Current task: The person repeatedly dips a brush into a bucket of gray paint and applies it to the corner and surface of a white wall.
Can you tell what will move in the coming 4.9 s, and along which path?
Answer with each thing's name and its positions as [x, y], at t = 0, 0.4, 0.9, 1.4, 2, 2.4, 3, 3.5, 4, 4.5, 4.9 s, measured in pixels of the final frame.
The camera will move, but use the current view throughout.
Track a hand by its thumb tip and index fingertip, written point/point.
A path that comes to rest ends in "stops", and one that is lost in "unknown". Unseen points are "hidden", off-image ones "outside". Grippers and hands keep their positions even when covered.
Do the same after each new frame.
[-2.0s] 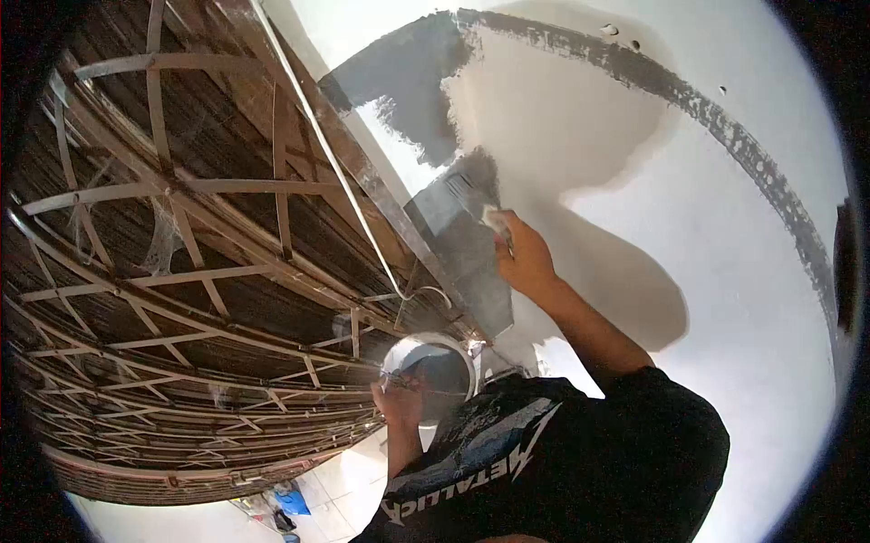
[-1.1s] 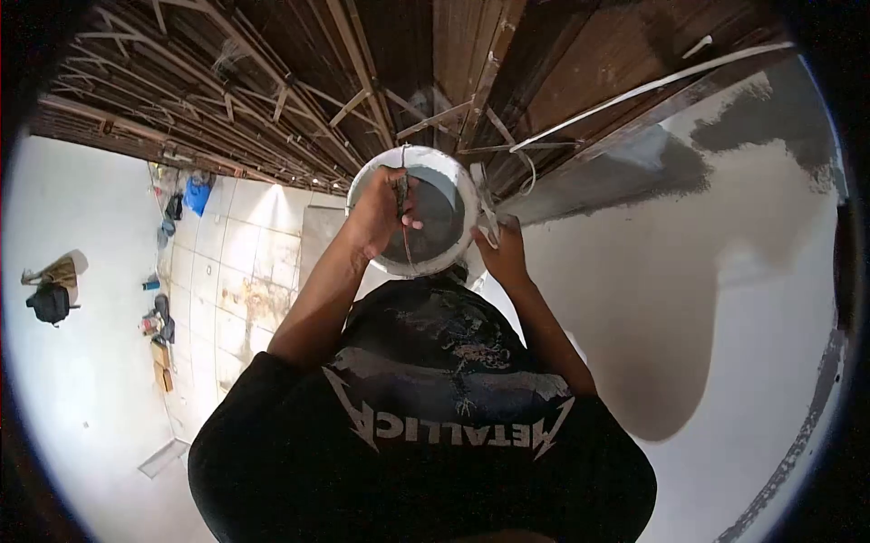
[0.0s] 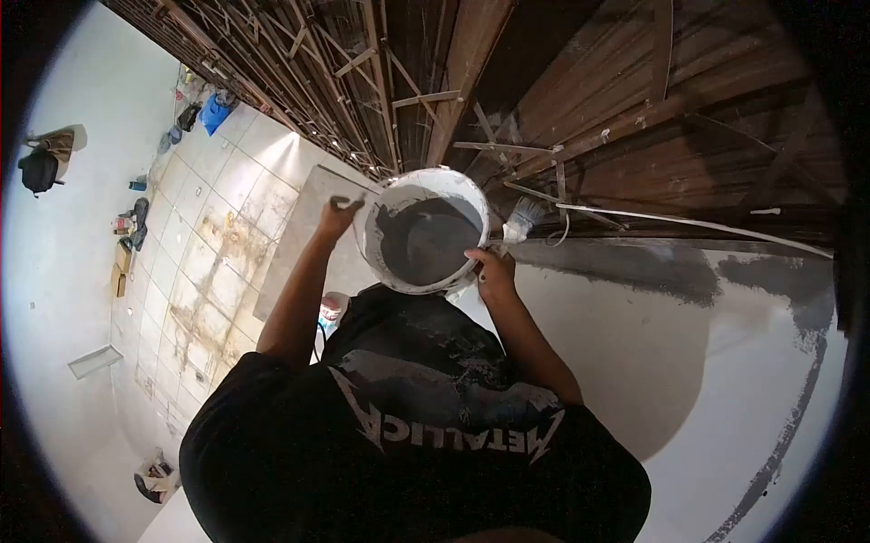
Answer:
white bucket of gray paint: [427, 231] [435, 230] [423, 225] [421, 225] [470, 241] [500, 252] [509, 260] [509, 245] [511, 248] [500, 237] [519, 249]
paintbrush: [517, 228] [536, 224] [533, 236] [559, 234] [562, 241] [495, 198] [480, 205] [588, 277] [695, 346] [743, 347] [751, 347]
left hand: [361, 201]/[351, 203] [377, 222]/[383, 223] [351, 215]/[352, 212] [318, 206]/[331, 175] [344, 154]/[378, 146] [393, 160]/[425, 145] [420, 168]/[451, 147] [410, 180]/[447, 127] [412, 181]/[405, 186] [403, 154]/[421, 160] [437, 161]/[453, 161]
right hand: [469, 252]/[479, 247] [490, 245]/[502, 235] [503, 248]/[500, 246] [519, 261]/[516, 257] [565, 298]/[556, 300] [514, 253]/[514, 225] [495, 252]/[500, 235] [593, 333]/[583, 322] [673, 374]/[673, 367] [716, 374]/[720, 364] [727, 369]/[733, 362]

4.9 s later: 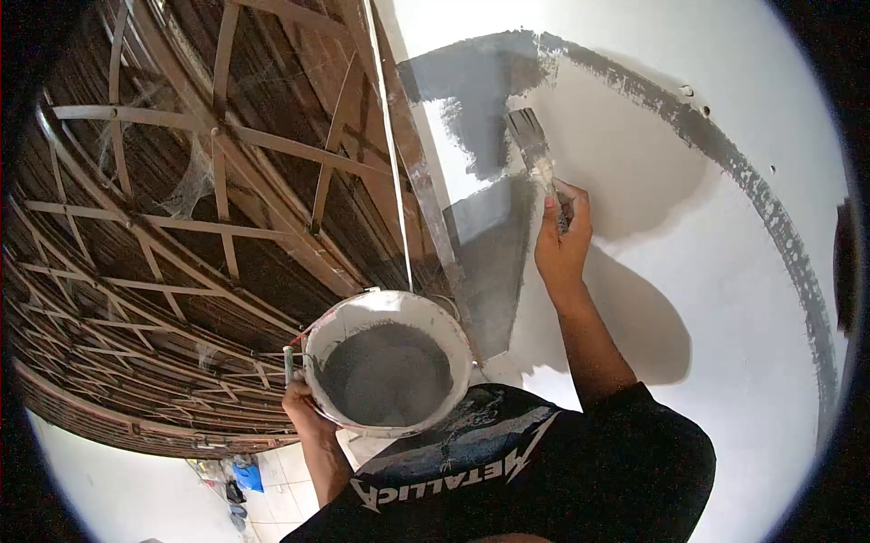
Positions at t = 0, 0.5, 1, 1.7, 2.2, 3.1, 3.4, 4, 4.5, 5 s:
paintbrush: [538, 162] [540, 146] [533, 134] [537, 118] [553, 114] [541, 131] [541, 173] [538, 124] [525, 143] [542, 197]
right hand: [553, 197]/[555, 183] [554, 184]/[556, 163] [552, 188]/[550, 161] [563, 174]/[557, 145] [577, 162]/[571, 132] [557, 192]/[556, 162] [561, 218]/[564, 188] [550, 178]/[553, 151] [549, 192]/[550, 168] [563, 220]/[561, 207]

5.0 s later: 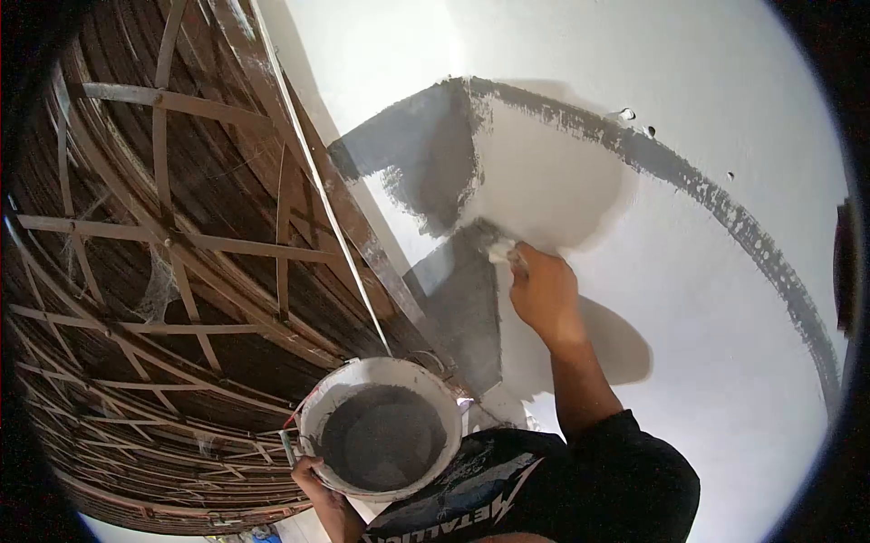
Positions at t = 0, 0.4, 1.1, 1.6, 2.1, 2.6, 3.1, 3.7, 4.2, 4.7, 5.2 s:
white bucket of gray paint: [379, 429] [379, 429] [366, 437] [363, 438] [363, 437] [364, 437] [379, 428] [382, 428] [385, 429] [385, 436] [383, 425]
paintbrush: [498, 247] [498, 237] [393, 420] [359, 422] [361, 415] [353, 440] [400, 384] [495, 261] [496, 280] [498, 292] [490, 256]
left hand: [313, 461]/[313, 446] [312, 461]/[314, 449] [310, 453]/[315, 451] [315, 455]/[304, 437] [315, 457]/[310, 449] [315, 456]/[302, 432] [316, 458]/[322, 459] [313, 458]/[321, 463] [315, 463]/[318, 464] [312, 475]/[316, 477] [314, 459]/[323, 462]
right hand: [522, 265]/[519, 253] [518, 261]/[516, 246] [423, 407]/[403, 402] [379, 424]/[364, 422] [378, 419]/[373, 415] [368, 435]/[360, 425] [427, 379]/[427, 374] [512, 280]/[511, 279] [511, 300]/[512, 291] [512, 311]/[511, 304] [506, 281]/[503, 273]

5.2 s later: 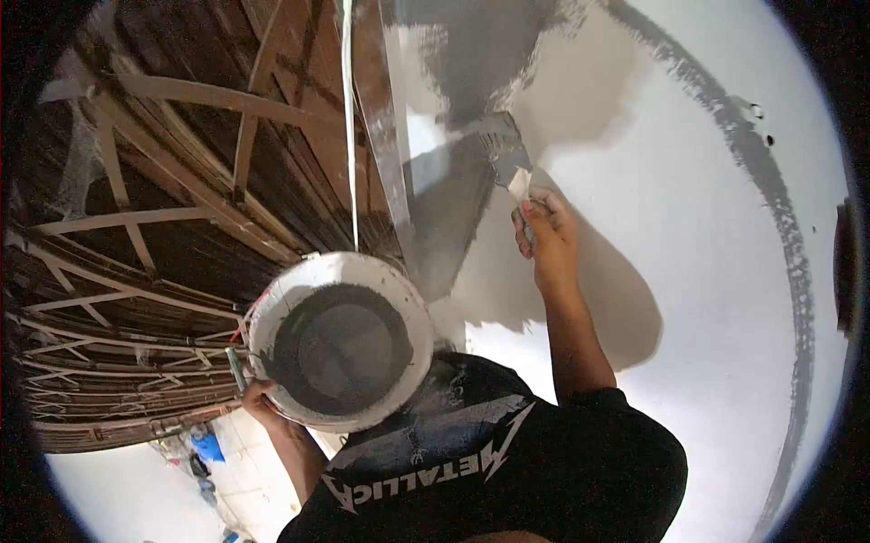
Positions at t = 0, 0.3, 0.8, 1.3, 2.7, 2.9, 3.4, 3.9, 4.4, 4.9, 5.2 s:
paintbrush: [514, 170] [534, 147] [511, 121] [518, 106] [529, 147] [510, 138] [538, 90] [559, 98] [538, 141] [563, 61] [546, 54]
left hand: [259, 378]/[268, 381] [264, 379]/[271, 387] [267, 379]/[269, 390] [263, 379]/[267, 383] [258, 378]/[266, 387] [258, 376]/[265, 384] [260, 377]/[267, 383] [246, 375]/[265, 388] [253, 389]/[258, 353] [257, 385]/[261, 371] [256, 380]/[270, 382]
right hand: [526, 204]/[523, 194] [539, 195]/[539, 174] [531, 179]/[529, 139] [519, 172]/[526, 129] [525, 195]/[535, 171] [513, 185]/[521, 166] [534, 168]/[556, 131] [559, 150]/[574, 112] [540, 175]/[554, 155] [563, 115]/[579, 81] [556, 101]/[563, 62]

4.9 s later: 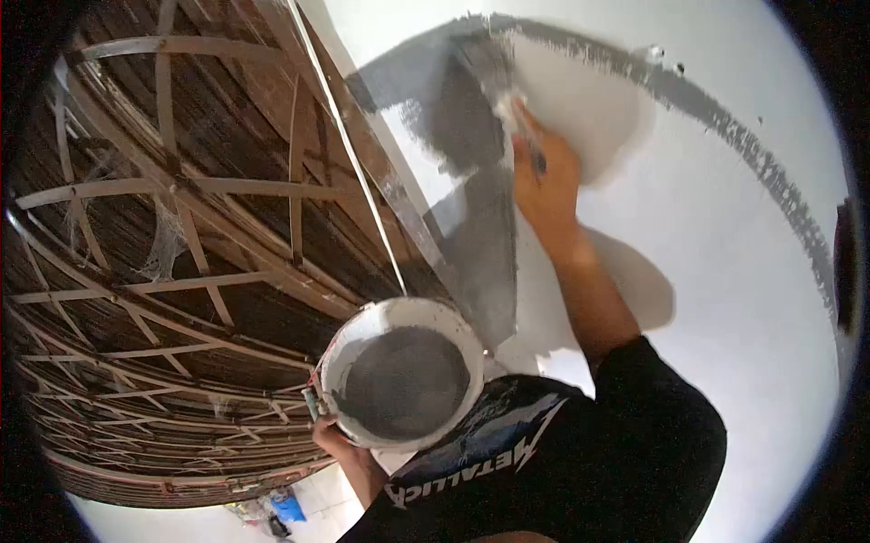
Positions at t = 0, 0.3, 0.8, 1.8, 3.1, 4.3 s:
paintbrush: [503, 95] [491, 94] [509, 184] [513, 193] [510, 202] [503, 170]
left hand: [329, 418]/[332, 406] [329, 416]/[341, 417] stops
right hand: [520, 138]/[520, 106] [514, 128]/[505, 95] [532, 214]/[525, 192] [534, 221]/[529, 203] [510, 244]/[518, 232] [506, 201]/[511, 180]

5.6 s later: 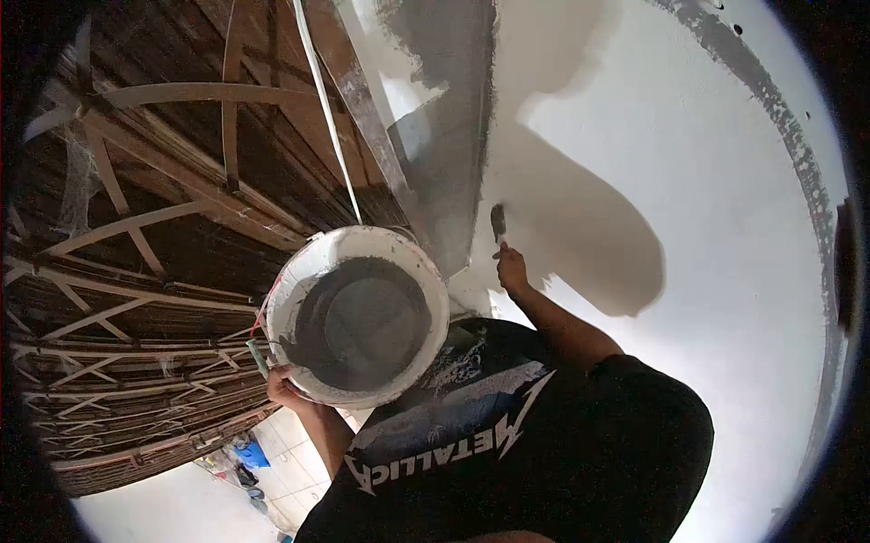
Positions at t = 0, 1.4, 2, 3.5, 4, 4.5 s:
paintbrush: [499, 227] [499, 78] [516, 39] [490, 108] outside [492, 128]
left hand: [286, 373]/[291, 376] [278, 364]/[289, 363] [267, 366]/[291, 361] [288, 369]/[285, 353] [281, 366]/[290, 364] [290, 370]/[291, 359]
right hand: [500, 247]/[495, 258] [532, 102]/[527, 85] [536, 88]/[534, 74] [508, 148]/[504, 111] [558, 20]/outside [506, 166]/[509, 148]

